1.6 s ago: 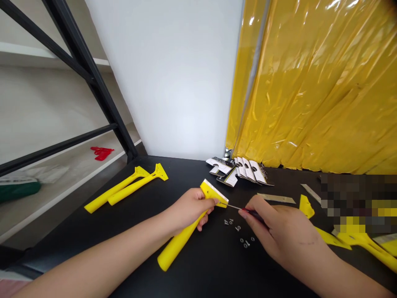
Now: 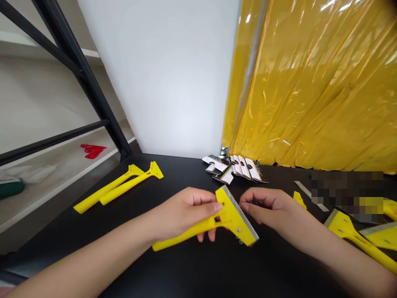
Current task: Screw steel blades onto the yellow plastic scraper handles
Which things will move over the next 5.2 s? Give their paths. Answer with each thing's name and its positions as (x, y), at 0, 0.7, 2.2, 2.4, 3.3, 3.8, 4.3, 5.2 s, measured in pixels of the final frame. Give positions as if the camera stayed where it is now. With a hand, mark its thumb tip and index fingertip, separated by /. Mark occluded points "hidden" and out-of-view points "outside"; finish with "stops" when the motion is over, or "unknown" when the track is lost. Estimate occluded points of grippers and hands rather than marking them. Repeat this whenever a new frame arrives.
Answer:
yellow scraper with steel blade: (202, 226) (203, 231) (194, 211) stops
small screwdriver: (259, 203) (259, 224) (257, 216) (256, 219) (255, 219) (257, 216) stops
small steel screw: (242, 238) (242, 238) (242, 238) (242, 238) (241, 238) (242, 232) stops
left hand: (226, 204)/(224, 221) (232, 211)/(226, 218) (216, 185)/(214, 190) stops
right hand: (240, 204)/(242, 213) (240, 201)/(233, 216) (248, 205)/(251, 216) (246, 212)/(252, 222) (247, 212)/(250, 220) (250, 210)/(250, 217) (250, 209)/(248, 214) (249, 209)/(252, 219)

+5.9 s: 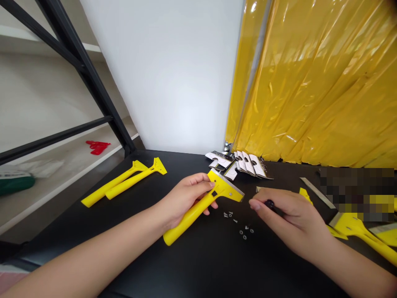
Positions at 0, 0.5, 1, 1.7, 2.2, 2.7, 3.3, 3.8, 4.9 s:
yellow scraper with steel blade: (197, 209) (197, 215) (204, 239) (201, 233) (196, 219) stops
small screwdriver: (262, 212) (265, 210) (274, 205) (262, 204) (253, 195) (252, 197) (250, 197) (247, 198) (248, 194)
small steel screw: (246, 228) (247, 229) (233, 205) (227, 195) (220, 184) (220, 187) (218, 184) stops
left hand: (218, 184)/(216, 188) (220, 186)/(214, 191) (235, 208)/(228, 212) (231, 198)/(222, 203) (224, 187)/(216, 192) (224, 189)/(217, 194) (221, 186)/(215, 191) stops
right hand: (252, 204)/(255, 215) (261, 198)/(262, 207) (277, 204)/(273, 206) (265, 218)/(261, 211) (255, 203)/(258, 203) (251, 204)/(255, 205) (249, 204)/(250, 204) (248, 204)/(249, 206) (250, 201)/(250, 198)

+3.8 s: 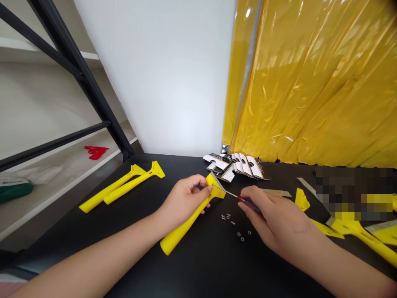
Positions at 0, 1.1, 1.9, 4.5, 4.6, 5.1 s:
yellow scraper handle: (133, 183) (133, 183) (133, 183) (161, 170) (177, 177) (203, 196)
left hand: (217, 188)/(210, 193) (216, 189)/(210, 191) (213, 190)/(213, 192) (173, 169)/(169, 169) (195, 172)/(189, 169) (214, 174)/(217, 186)
right hand: (243, 206)/(245, 207) (245, 202)/(246, 199) (241, 208)/(247, 217) (341, 169)/(328, 161) (313, 160)/(298, 151) (288, 166)/(280, 162)

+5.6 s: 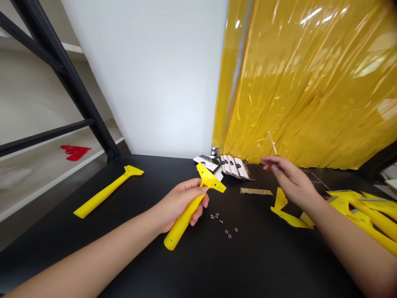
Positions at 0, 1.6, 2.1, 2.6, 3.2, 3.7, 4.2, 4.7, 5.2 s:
yellow scraper handle: (191, 208) (189, 212) (188, 215) (189, 216) (189, 218) (189, 218) (188, 223) (187, 227) (186, 233)
small screwdriver: hidden hidden hidden (288, 180) (285, 181) (284, 178) (250, 170) (235, 189) (229, 192)
steel blade: (291, 190) (291, 190) (284, 189) (283, 188) (281, 187) (281, 185) (234, 177) (216, 192) (216, 195)
left hand: (210, 188)/(205, 194) (208, 186)/(206, 193) (209, 187)/(208, 194) (210, 190)/(209, 197) (212, 188)/(211, 199) (211, 186)/(211, 201) (214, 193)/(211, 204) (216, 196)/(216, 206) (217, 197)/(214, 212)

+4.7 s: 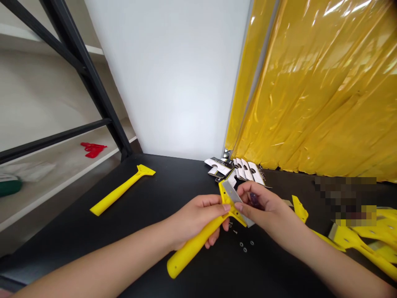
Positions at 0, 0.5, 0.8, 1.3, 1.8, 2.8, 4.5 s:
yellow scraper handle: (203, 237) (201, 244) (202, 244) (200, 244) (200, 247) (198, 246) (195, 241)
small screwdriver: (254, 199) (248, 202) (248, 201) (249, 204) (248, 206) (248, 213) hidden
left hand: (233, 204)/(232, 215) (235, 206)/(230, 222) (236, 207)/(229, 225) (238, 209)/(229, 225) (234, 207)/(228, 225) (235, 208)/(225, 226) (233, 206)/(224, 225)
right hand: (234, 202)/(239, 201) (233, 205)/(238, 212) (234, 206)/(240, 214) (233, 208)/(242, 216) (232, 211)/(242, 218) (236, 218)/(241, 227) unknown

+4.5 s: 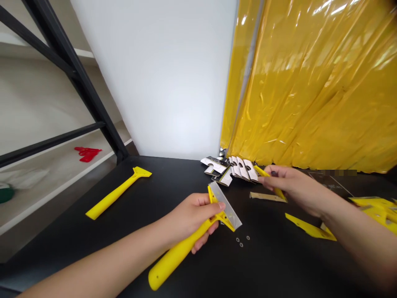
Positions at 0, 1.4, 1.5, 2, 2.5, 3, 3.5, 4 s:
yellow scraper handle: (190, 239) (198, 245) (198, 246) (197, 241) (196, 215) (198, 216) (200, 234) (192, 226)
small screwdriver: hidden (238, 202) (246, 220) (248, 217) (249, 207) (250, 198) (249, 196) hidden
steel blade: (226, 205) (230, 205) (231, 205) (227, 198) (225, 189) (230, 188) (225, 190) (217, 185)
yellow plastic clamp plate: hidden (230, 207) (231, 208) (227, 205) (221, 193) (230, 195) (225, 196) (214, 191)
left hand: (227, 203)/(219, 222) (226, 202)/(228, 214) (227, 202)/(228, 215) (224, 199)/(224, 214) (222, 205)/(226, 198) (219, 207)/(214, 167) (228, 199)/(226, 214) (217, 189)/(217, 210)

